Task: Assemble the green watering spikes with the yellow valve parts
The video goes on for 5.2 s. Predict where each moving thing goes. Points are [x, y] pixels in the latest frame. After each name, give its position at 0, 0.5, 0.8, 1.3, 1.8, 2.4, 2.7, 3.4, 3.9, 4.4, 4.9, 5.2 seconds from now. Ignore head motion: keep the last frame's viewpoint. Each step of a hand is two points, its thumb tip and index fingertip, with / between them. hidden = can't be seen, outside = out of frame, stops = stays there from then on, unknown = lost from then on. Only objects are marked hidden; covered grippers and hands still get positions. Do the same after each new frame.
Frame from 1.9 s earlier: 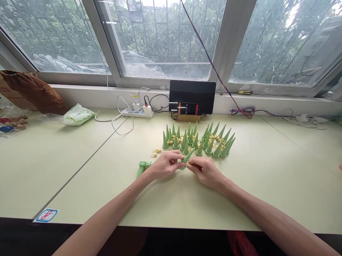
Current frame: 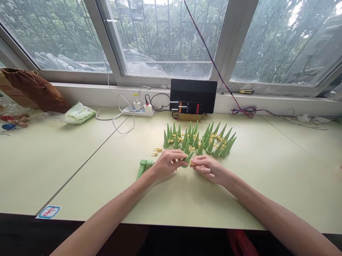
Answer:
yellow valve part: [192, 165] [190, 160] [189, 161] [190, 166] [189, 159] [190, 160] [190, 161] [190, 161] [190, 159] [190, 160] [188, 160] [187, 159]
left hand: [189, 163]/[187, 164] [187, 157]/[184, 162] [188, 160]/[185, 164] [189, 163]/[186, 167] [188, 156]/[185, 160] [188, 157]/[186, 161] [188, 159]/[184, 163] [189, 159]/[187, 162] [189, 159]/[187, 164] [189, 161]/[186, 162] [184, 161]/[181, 162] [171, 147]/[172, 148]
right hand: [191, 161]/[196, 166] [190, 161]/[192, 166] [191, 163]/[192, 168] [189, 163]/[194, 171] [191, 157]/[194, 163] [191, 161]/[192, 165] [190, 162]/[193, 166] [191, 158]/[193, 166] [191, 160]/[192, 165] [190, 160]/[191, 164] [189, 161]/[188, 160] [194, 155]/[195, 157]

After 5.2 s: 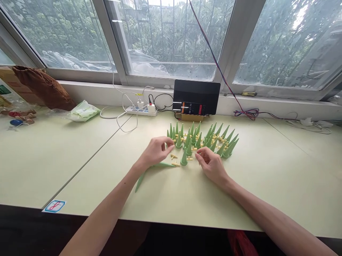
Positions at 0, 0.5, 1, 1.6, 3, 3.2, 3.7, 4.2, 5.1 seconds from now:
green watering spike: [184, 159] [184, 159] [184, 159] hidden [183, 152] [182, 151] [184, 153] stops
small yellow valve pin: [158, 153] [159, 152] [169, 142] [192, 159] [196, 151] [196, 151] [193, 156] stops
left hand: [173, 147]/[174, 148] [160, 152]/[159, 154] [168, 142]/[167, 144] [189, 161]/[190, 162] [186, 154]/[179, 158] [184, 151]/[178, 156] [187, 154]/[180, 157] [187, 155]/[183, 157] [188, 156]/[184, 159]
right hand: [196, 155]/[197, 157] [196, 154]/[199, 161] [197, 153]/[199, 160] [193, 160]/[190, 162] [197, 153]/[197, 154] [197, 154]/[196, 155] [193, 157]/[193, 158] [194, 156]/[194, 161] [193, 157]/[196, 165]

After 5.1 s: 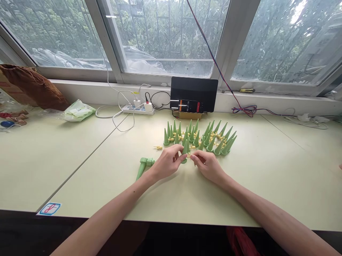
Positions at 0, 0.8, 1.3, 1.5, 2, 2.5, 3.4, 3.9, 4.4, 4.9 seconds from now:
green watering spike: [184, 152] [185, 152] [184, 152] [185, 152] [184, 152] [184, 152] [185, 153] [185, 154] [186, 156] [189, 159]
yellow valve part: [189, 156] [189, 156] [188, 156] [189, 156] [189, 156] [189, 156] [189, 157] [190, 157] [193, 162] [187, 155]
left hand: [186, 155]/[182, 157] [186, 156]/[183, 157] [186, 155]/[182, 156] [186, 156]/[183, 157] [186, 155]/[183, 156] [186, 154]/[183, 156] [189, 159]/[187, 159] [189, 160]/[187, 159] [188, 159]/[188, 160] [188, 161]/[192, 160]

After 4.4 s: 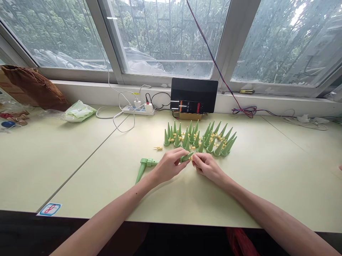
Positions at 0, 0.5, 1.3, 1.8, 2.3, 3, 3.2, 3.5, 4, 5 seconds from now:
green watering spike: [186, 157] [189, 160] [174, 143] [173, 146] stops
yellow valve part: [193, 163] [187, 155] [179, 145] [178, 149] [180, 148] [179, 148] [179, 148] [179, 148] [179, 148] hidden
green watering spike: [152, 163] [152, 163] [152, 163] [152, 163] [152, 163] [152, 163] [152, 163] [160, 165] [157, 159] [182, 147]
yellow valve part: hidden hidden [174, 164] [174, 164] [174, 164] [174, 164] [174, 164] [174, 164] [174, 164] [186, 163]
left hand: [189, 160]/[188, 161] [188, 162]/[192, 160] [177, 145]/[175, 144] [176, 147]/[173, 150] [177, 147]/[174, 151] [167, 142]/[166, 145] [160, 160]/[162, 156] [159, 163]/[158, 170] [157, 159]/[158, 160] [183, 146]/[181, 150]
right hand: [192, 155]/[197, 167] [192, 155]/[199, 167] [195, 152]/[194, 165] [192, 154]/[194, 168] [192, 154]/[194, 168] [192, 155]/[193, 168] [188, 160]/[190, 168] [183, 166]/[177, 162] [181, 168]/[170, 163] [188, 166]/[185, 167]

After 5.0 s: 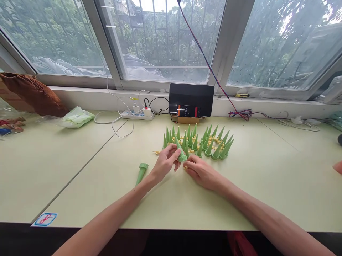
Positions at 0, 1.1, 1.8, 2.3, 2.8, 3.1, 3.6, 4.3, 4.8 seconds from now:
green watering spike: [181, 151] [185, 156] [182, 151] [183, 152] [182, 153] [182, 155] [183, 154] [184, 153] [180, 149]
yellow valve part: [185, 167] [190, 163] [190, 162] [190, 161] [190, 161] [190, 162] [192, 162] [192, 161] [192, 155]
left hand: [182, 149]/[180, 154] [187, 159]/[183, 160] [185, 153]/[185, 153] [187, 155]/[187, 154] [187, 155]/[178, 160] [187, 154]/[180, 162] [186, 152]/[183, 158] [189, 156]/[187, 157] [184, 151]/[182, 147]
right hand: [188, 169]/[184, 171] [190, 165]/[188, 166] [190, 162]/[188, 164] [189, 162]/[186, 161] [190, 164]/[187, 159] [190, 166]/[186, 160] [189, 165]/[185, 160] [191, 163]/[188, 161] [193, 158]/[190, 157]

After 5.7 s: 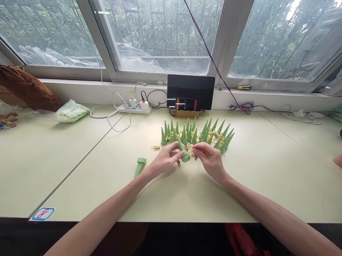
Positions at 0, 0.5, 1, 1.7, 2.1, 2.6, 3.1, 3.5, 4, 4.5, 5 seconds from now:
yellow valve part: [190, 149] [190, 151] [190, 151] [190, 151] [190, 151] [190, 152] [189, 152] [188, 153] [188, 154] [188, 155] [190, 156]
left hand: [189, 151]/[187, 153] [188, 152]/[185, 156] [188, 152]/[182, 157] [187, 153]/[182, 157] [186, 153]/[181, 158] [187, 154]/[181, 159] [189, 153]/[184, 159] [186, 150]/[184, 155] [186, 150]/[183, 154] [187, 152]/[183, 155] [186, 156]/[186, 156]
right hand: [194, 150]/[193, 150] [194, 150]/[192, 150] [193, 151]/[192, 150] [194, 151]/[192, 152] [193, 151]/[192, 153] [193, 151]/[192, 153] [193, 150]/[192, 154] [193, 153]/[188, 154] [191, 155]/[188, 154] [190, 156]/[188, 158] [191, 153]/[194, 162]

